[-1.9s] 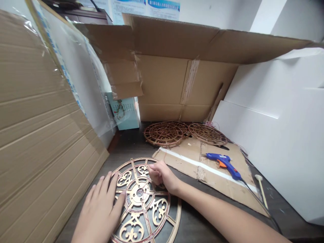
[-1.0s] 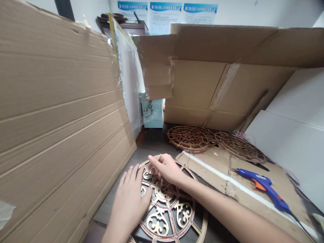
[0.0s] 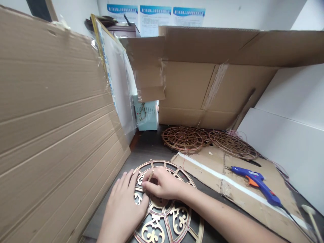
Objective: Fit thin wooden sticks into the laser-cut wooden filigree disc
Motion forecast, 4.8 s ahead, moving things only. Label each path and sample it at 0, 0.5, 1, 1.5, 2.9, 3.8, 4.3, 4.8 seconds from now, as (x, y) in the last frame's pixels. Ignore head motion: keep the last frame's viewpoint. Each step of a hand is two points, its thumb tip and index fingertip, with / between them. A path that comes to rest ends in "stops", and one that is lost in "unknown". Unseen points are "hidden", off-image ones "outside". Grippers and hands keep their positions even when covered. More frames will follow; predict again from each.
thin wooden stick: (149, 178) (149, 178) (149, 177) (148, 175) (148, 174) (150, 171) (150, 173) (148, 175)
right hand: (144, 186)/(142, 190) (144, 186)/(144, 192) (146, 182)/(148, 191) (144, 183)/(149, 190) (143, 180)/(148, 189) (144, 177)/(148, 187) (145, 179)/(145, 188) (145, 181)/(147, 190)

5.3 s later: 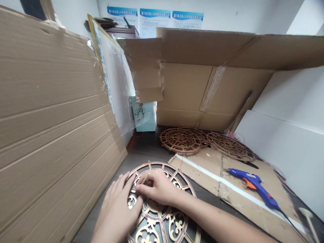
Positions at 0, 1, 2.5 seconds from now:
thin wooden stick: (144, 180) (146, 174) (155, 172)
right hand: (137, 189)/(135, 191) (136, 178)/(132, 181) (152, 173)/(150, 178)

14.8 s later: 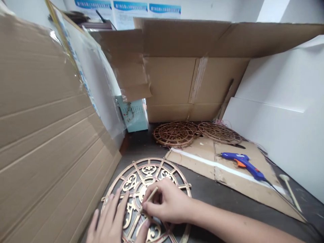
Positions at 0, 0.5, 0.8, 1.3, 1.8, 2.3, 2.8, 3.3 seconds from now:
thin wooden stick: (150, 198) (150, 198) (151, 199) (149, 203) (150, 194) (144, 197) (142, 201) (146, 198)
right hand: (148, 211)/(144, 214) (146, 210)/(142, 212) (149, 211)/(144, 210) (149, 212)/(143, 217) (143, 209)/(145, 212) (138, 217)/(140, 217) (133, 213)/(141, 219) (140, 210)/(142, 217)

